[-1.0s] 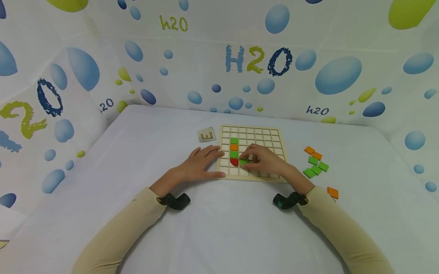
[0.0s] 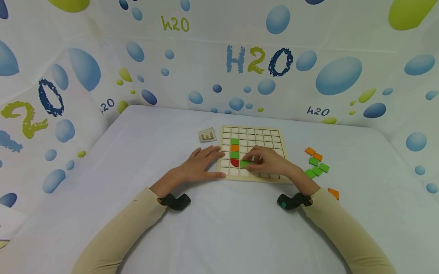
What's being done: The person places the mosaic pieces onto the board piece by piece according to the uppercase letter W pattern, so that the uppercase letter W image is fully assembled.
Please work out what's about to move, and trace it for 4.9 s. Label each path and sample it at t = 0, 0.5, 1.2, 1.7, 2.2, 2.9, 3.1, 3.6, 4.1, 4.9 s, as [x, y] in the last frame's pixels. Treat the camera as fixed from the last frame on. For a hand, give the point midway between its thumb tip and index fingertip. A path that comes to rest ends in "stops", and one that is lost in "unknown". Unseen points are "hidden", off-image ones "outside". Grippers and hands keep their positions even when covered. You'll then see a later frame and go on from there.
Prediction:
right hand: [240, 165] [243, 165] [253, 161] [264, 154] [273, 151] [282, 150] [286, 150] [294, 148] [299, 148] [302, 151]

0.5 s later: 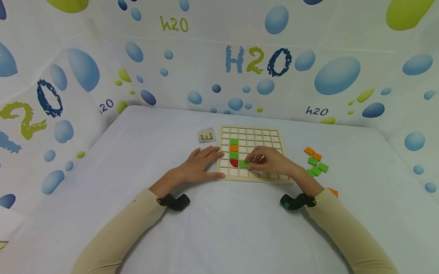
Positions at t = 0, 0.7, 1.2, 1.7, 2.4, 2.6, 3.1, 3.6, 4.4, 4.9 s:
right hand: [243, 165] [253, 161] [264, 154] [272, 151] [281, 150] [285, 149] [293, 148] [298, 147] [301, 151] [302, 149]

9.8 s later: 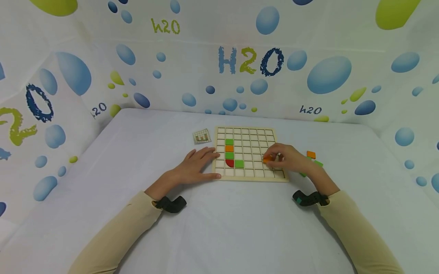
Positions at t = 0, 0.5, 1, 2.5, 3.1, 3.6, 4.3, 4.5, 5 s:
orange square tile: [268, 160] [262, 163] [256, 166] [249, 164] stops
right hand: [259, 162] [254, 166] [248, 168] [244, 167] [252, 168] [261, 166] [277, 161] [282, 160] [293, 158]

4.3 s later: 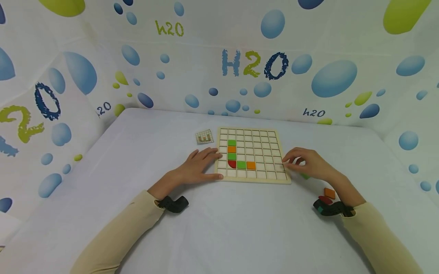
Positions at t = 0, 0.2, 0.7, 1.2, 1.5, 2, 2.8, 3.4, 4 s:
green square tile: [309, 164] [309, 164] [309, 164] [309, 164] [310, 161] [310, 162] [309, 162] [306, 162] [298, 162]
right hand: [279, 164] [284, 164] [295, 162] [300, 163] [302, 163] [301, 164] [300, 164] [298, 163] [290, 164]

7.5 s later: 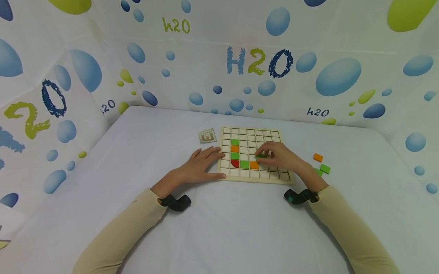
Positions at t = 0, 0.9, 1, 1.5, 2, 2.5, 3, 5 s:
right hand: [251, 159] [244, 161] [244, 161] [245, 161] [248, 159] [252, 160] [260, 160] [289, 153]

